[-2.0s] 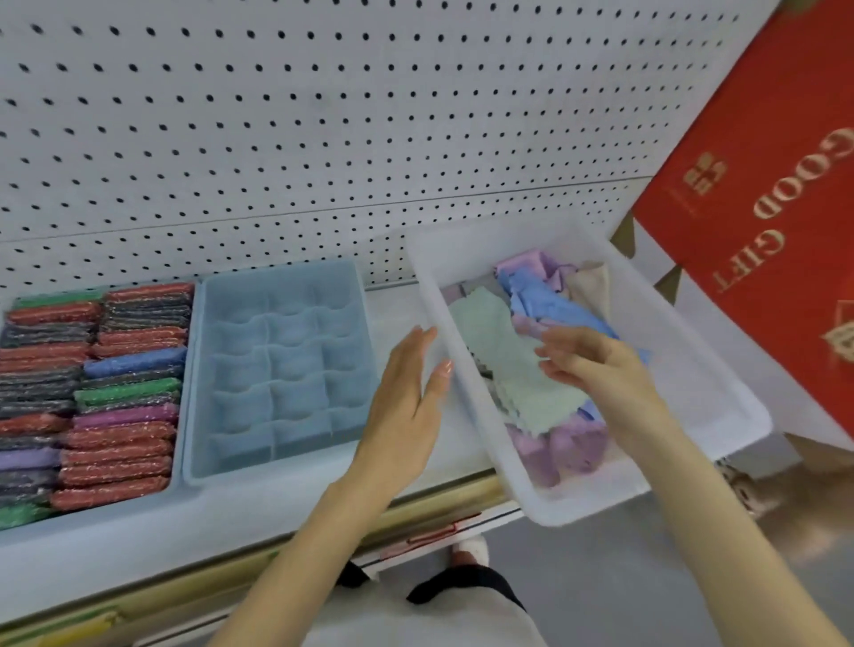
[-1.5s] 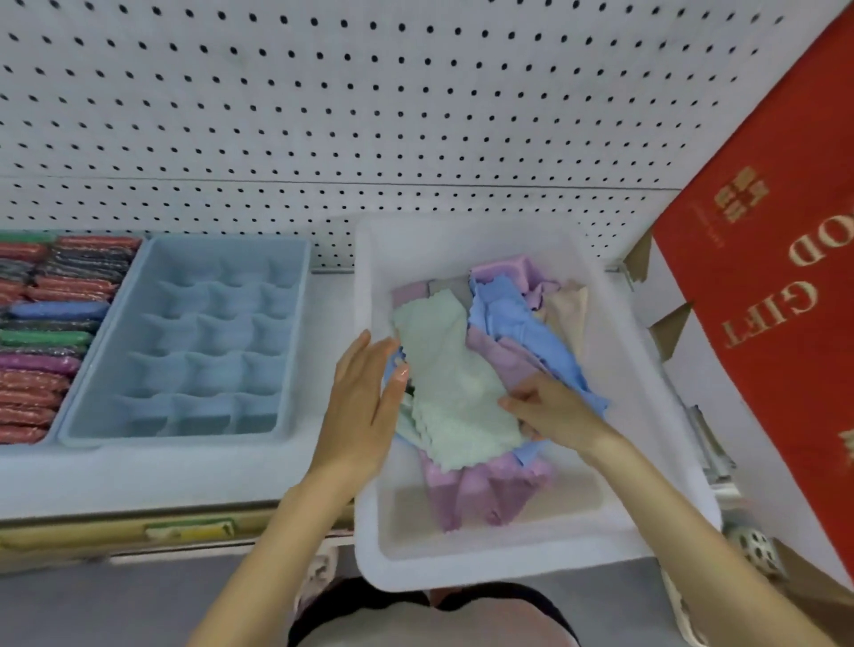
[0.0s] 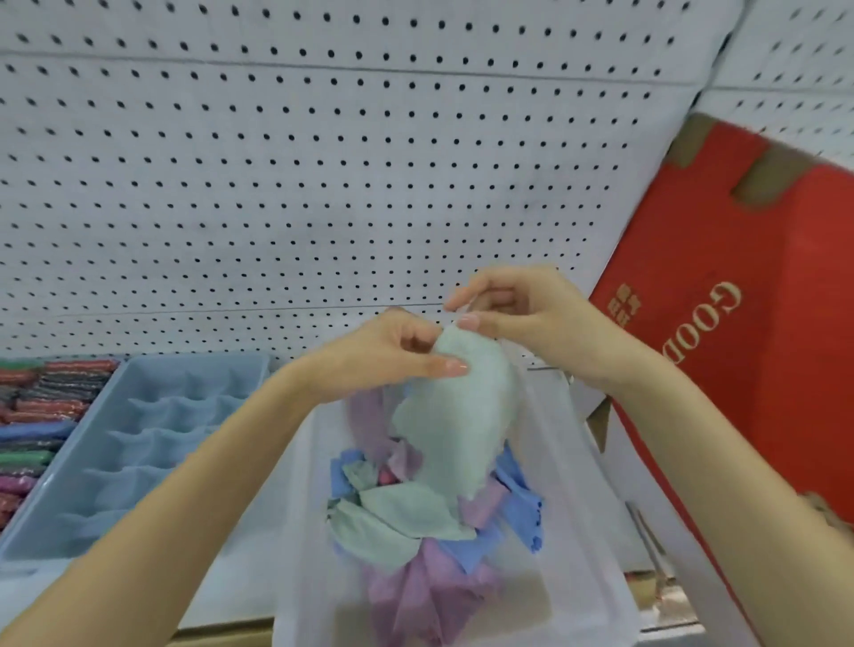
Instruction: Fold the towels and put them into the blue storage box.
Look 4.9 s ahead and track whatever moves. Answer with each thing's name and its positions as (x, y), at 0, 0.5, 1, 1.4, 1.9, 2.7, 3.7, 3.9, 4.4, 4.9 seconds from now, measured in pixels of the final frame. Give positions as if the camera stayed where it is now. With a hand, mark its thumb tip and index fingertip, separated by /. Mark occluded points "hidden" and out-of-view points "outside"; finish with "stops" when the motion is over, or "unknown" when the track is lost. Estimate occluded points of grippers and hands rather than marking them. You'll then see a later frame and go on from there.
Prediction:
pale green towel: (458, 407) (354, 295) (249, 273) (318, 327) (405, 325) (423, 323) (501, 357) (503, 357) (460, 410) (411, 437)
left hand: (474, 372)/(438, 374) (338, 171)/(356, 173) (225, 170)/(248, 145) (254, 166)/(292, 173) (338, 151)/(369, 158) outside/(352, 52) (528, 178)/(572, 173) (578, 343)/(597, 295) (494, 345)/(501, 319) (428, 348)/(445, 339)
right hand: (458, 321)/(449, 313) (439, 233)/(437, 249) (364, 182)/(373, 172) (417, 185)/(413, 184) (509, 142)/(502, 164) (674, 88)/(638, 97) (515, 46)/(542, 62) (527, 7)/(546, 29) (544, 265)/(509, 330) (423, 370)/(420, 375)

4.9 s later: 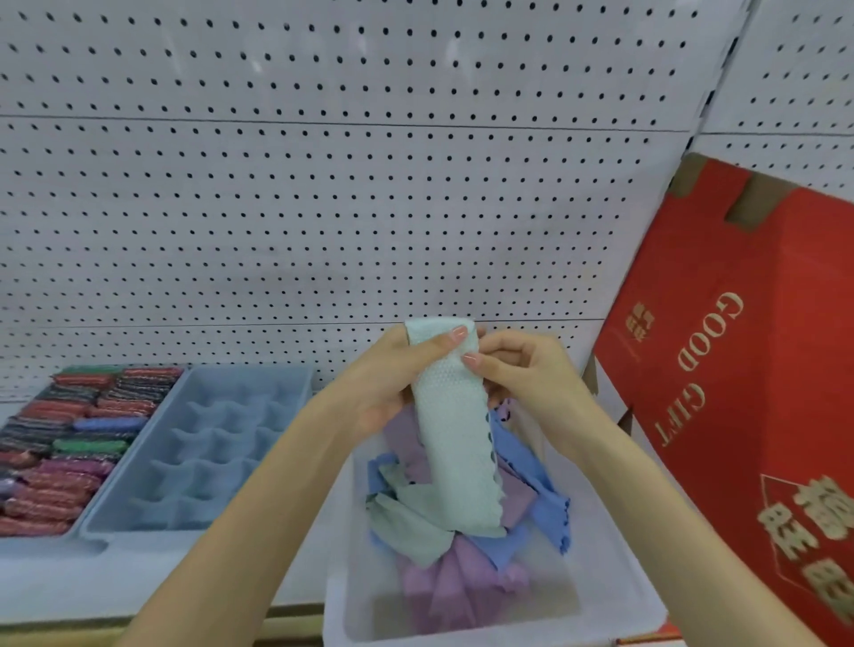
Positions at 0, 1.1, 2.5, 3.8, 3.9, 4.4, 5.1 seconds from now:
pale green towel: (454, 414) (519, 317) (487, 406) (479, 471) (477, 475) (488, 449) (382, 432)
left hand: (470, 334)/(482, 331) (496, 284)/(497, 249) (472, 398)/(488, 387) (460, 432)/(485, 465) (463, 436)/(484, 463) (480, 444)/(473, 436) (370, 417)/(373, 424)
right hand: (464, 356)/(461, 361) (527, 268)/(547, 225) (501, 378)/(490, 379) (481, 473)/(474, 473) (478, 481)/(476, 478) (494, 459)/(515, 449) (387, 421)/(389, 406)

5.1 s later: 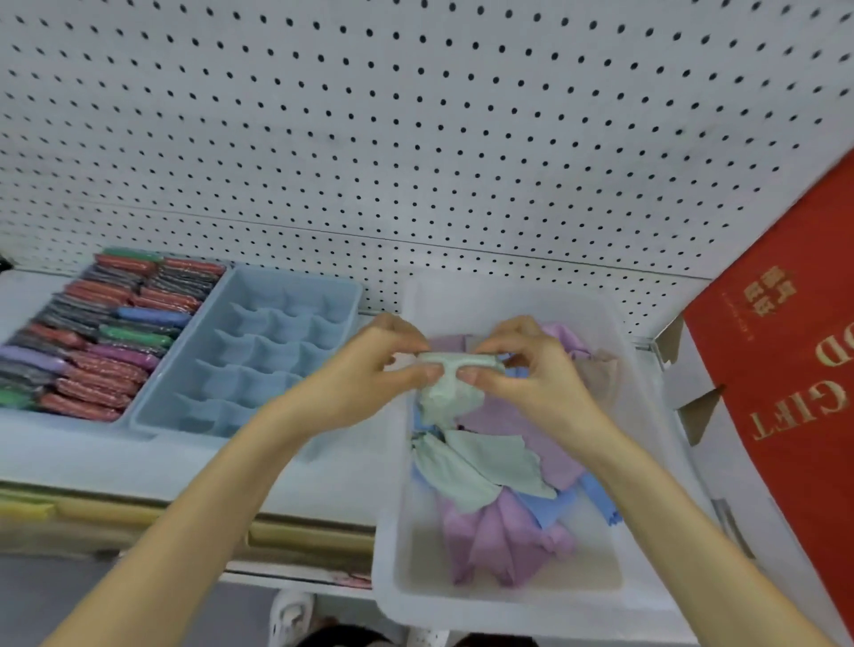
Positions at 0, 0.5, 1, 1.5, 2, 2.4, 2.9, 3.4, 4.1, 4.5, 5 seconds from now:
pale green towel: (451, 384) (250, 335) (158, 338) (125, 355) (135, 334) (164, 355) (246, 285) (248, 301) stops
left hand: (439, 364)/(440, 372) (243, 305)/(258, 300) (160, 310)/(182, 300) (136, 325)/(143, 323) (137, 310)/(144, 318) (160, 347)/(161, 316) (169, 332)/(199, 334) (184, 334)/(204, 334) (210, 297)/(242, 305) (418, 367)/(435, 372) (424, 385)/(442, 379)
right hand: (457, 372)/(464, 357) (269, 294)/(293, 288) (188, 307)/(185, 320) (147, 330)/(159, 337) (182, 340)/(151, 330) (166, 360)/(169, 344) (256, 283)/(258, 277) (252, 298)/(254, 292) (335, 277)/(309, 265) (526, 438)/(510, 421) (479, 466)/(508, 451)

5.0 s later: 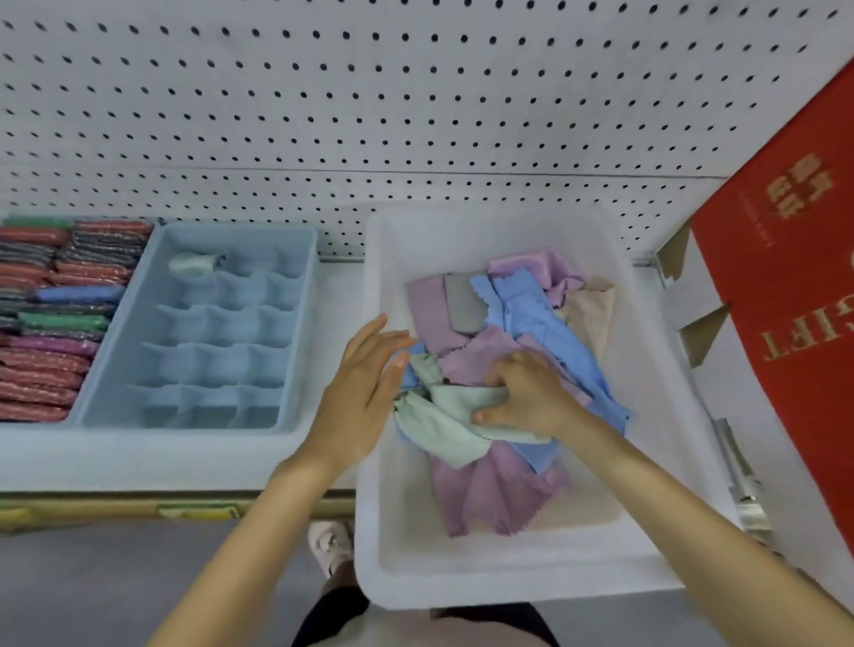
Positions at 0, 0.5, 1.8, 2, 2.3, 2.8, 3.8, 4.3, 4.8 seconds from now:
pale green towel: (483, 411) (514, 389) (613, 317) (622, 335) (577, 326) (579, 346) (715, 270) (711, 260) (636, 293)
left hand: (399, 350)/(419, 338) (498, 367)/(499, 327) (622, 207)/(573, 233) (615, 212)/(571, 236) (616, 234)/(526, 264) (611, 207)/(590, 229) (770, 66)/(759, 74) (846, 76)/(786, 63) (683, 112)/(737, 51)
right hand: (471, 419)/(501, 401) (513, 363)/(523, 356) (735, 189)/(781, 106) (733, 212)/(777, 143) (749, 213)/(777, 205) (719, 250)/(736, 197) outside (748, 67)/(843, 5) (702, 117)/(723, 101)

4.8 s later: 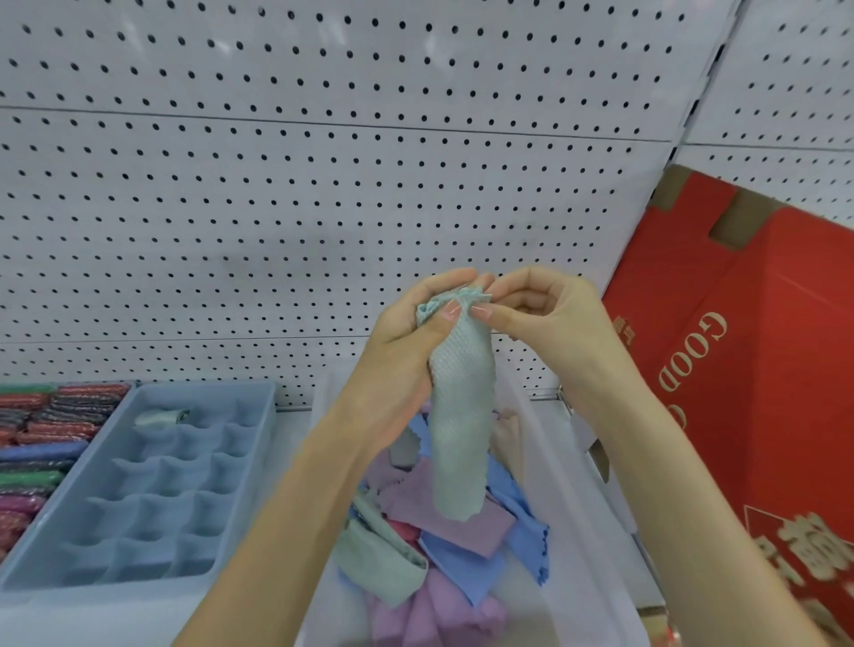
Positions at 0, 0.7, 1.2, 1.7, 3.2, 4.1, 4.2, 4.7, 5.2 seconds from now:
pale green towel: (460, 400) (463, 396) (475, 437) (481, 501) (495, 458) (484, 462) (484, 474) (476, 462) (482, 464)
left hand: (459, 306)/(478, 280) (469, 326)/(460, 284) (509, 448)/(521, 432) (489, 452)/(521, 454) (490, 414)/(476, 384) (473, 433)/(489, 432) (465, 450)/(484, 433) (462, 448)/(458, 429) (456, 469)/(468, 448)
right hand: (470, 308)/(482, 300) (474, 297)/(494, 303) (509, 286)/(527, 297) (527, 354)/(517, 378) (528, 399)/(491, 410) (485, 452)/(468, 442) (489, 466)/(476, 454) (483, 467)/(482, 444) (487, 475)/(479, 450)

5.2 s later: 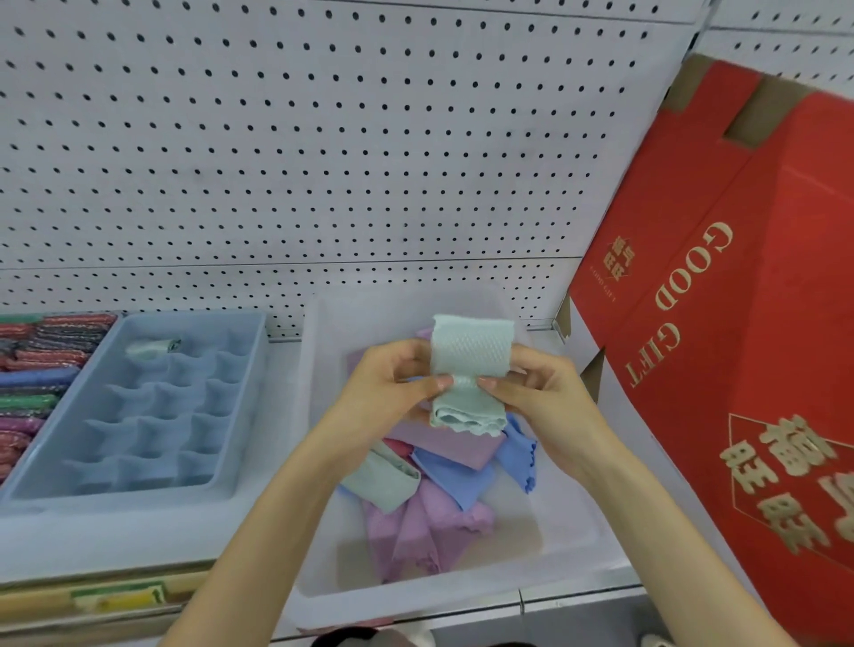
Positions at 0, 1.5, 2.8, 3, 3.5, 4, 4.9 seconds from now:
pale green towel: (471, 374) (206, 364) (15, 394) (22, 394) (65, 377) (168, 336) (199, 347)
left hand: (445, 379)/(457, 359) (182, 341)/(210, 337) (2, 399)/(19, 383) (8, 393)/(19, 374) (53, 366)/(73, 352) (91, 349)/(98, 345) (73, 360)/(113, 376)
right hand: (476, 384)/(469, 362) (232, 350)/(233, 348) (5, 396)/(10, 368) (19, 400)/(10, 385) (64, 378)/(65, 374) (175, 346)/(168, 329) (197, 337)/(208, 350)

